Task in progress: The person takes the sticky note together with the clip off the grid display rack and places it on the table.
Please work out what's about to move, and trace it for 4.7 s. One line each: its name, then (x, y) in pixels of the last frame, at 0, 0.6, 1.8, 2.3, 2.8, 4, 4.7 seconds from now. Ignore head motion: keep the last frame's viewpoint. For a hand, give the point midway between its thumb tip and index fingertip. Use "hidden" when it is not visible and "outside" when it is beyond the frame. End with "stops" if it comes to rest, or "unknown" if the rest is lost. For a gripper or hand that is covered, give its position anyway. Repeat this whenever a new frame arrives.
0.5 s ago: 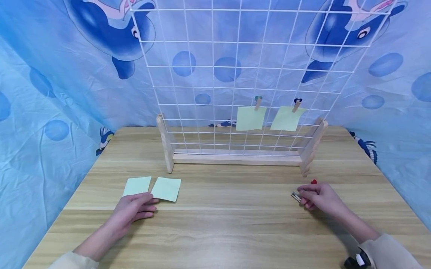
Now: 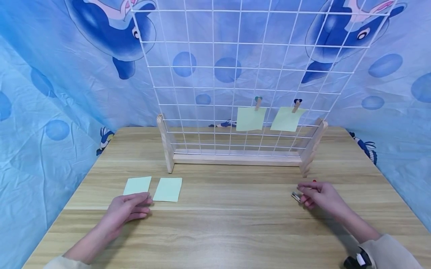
left hand: (142, 197) (148, 189) (184, 174) (194, 165) (204, 154) (226, 132) (235, 122)
right hand: (298, 189) (295, 181) (273, 166) (270, 152) (269, 136) (263, 108) (254, 100)

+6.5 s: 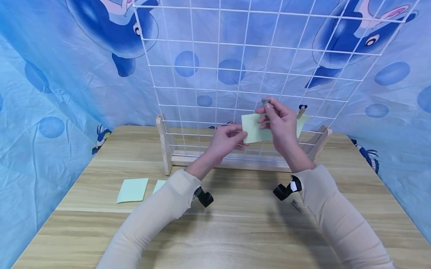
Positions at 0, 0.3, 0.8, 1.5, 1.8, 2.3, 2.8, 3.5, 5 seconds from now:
light green sticky note: (255, 128) (254, 130) (246, 136) (234, 150) (228, 158) (219, 174) (212, 184) (206, 195) (212, 207)
wooden clip with green heart: (265, 105) (267, 105) (267, 110) (270, 129) (269, 140) (271, 153) (271, 168) (276, 189) (278, 208)
left hand: (245, 133) (243, 134) (234, 140) (220, 154) (214, 162) (206, 175) (200, 184) (193, 193) (178, 196)
right hand: (260, 101) (261, 101) (263, 107) (265, 127) (265, 139) (267, 154) (267, 169) (273, 190) (279, 202)

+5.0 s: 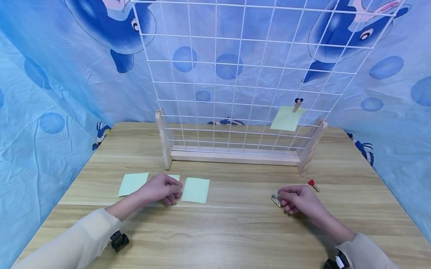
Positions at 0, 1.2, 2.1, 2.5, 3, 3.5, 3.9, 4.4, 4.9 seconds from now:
left hand: (177, 190) (202, 180) (240, 158) (258, 142) (268, 130) (274, 123) (277, 121) (278, 121) (277, 124)
right hand: (276, 194) (285, 171) (289, 143) (294, 130) (301, 113) (299, 101) (296, 99) stops

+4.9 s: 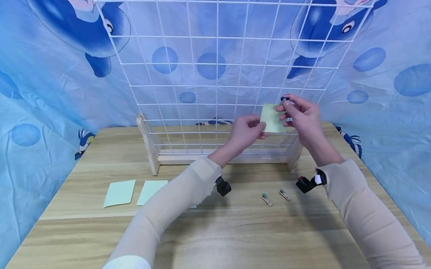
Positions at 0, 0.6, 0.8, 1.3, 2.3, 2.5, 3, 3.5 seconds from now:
light green sticky note: (273, 119) (271, 127) (265, 133) (249, 150) (231, 176) (227, 180) (220, 189) (219, 194)
wooden clip with dark blue heart: (284, 102) (288, 99) (290, 99) (294, 109) (283, 154) (285, 163) (293, 180) (295, 186)
left hand: (263, 123) (259, 132) (253, 138) (237, 155) (216, 183) (215, 187) (205, 197) (207, 200)
right hand: (279, 99) (282, 95) (284, 95) (289, 105) (279, 155) (283, 162) (292, 180) (293, 186)

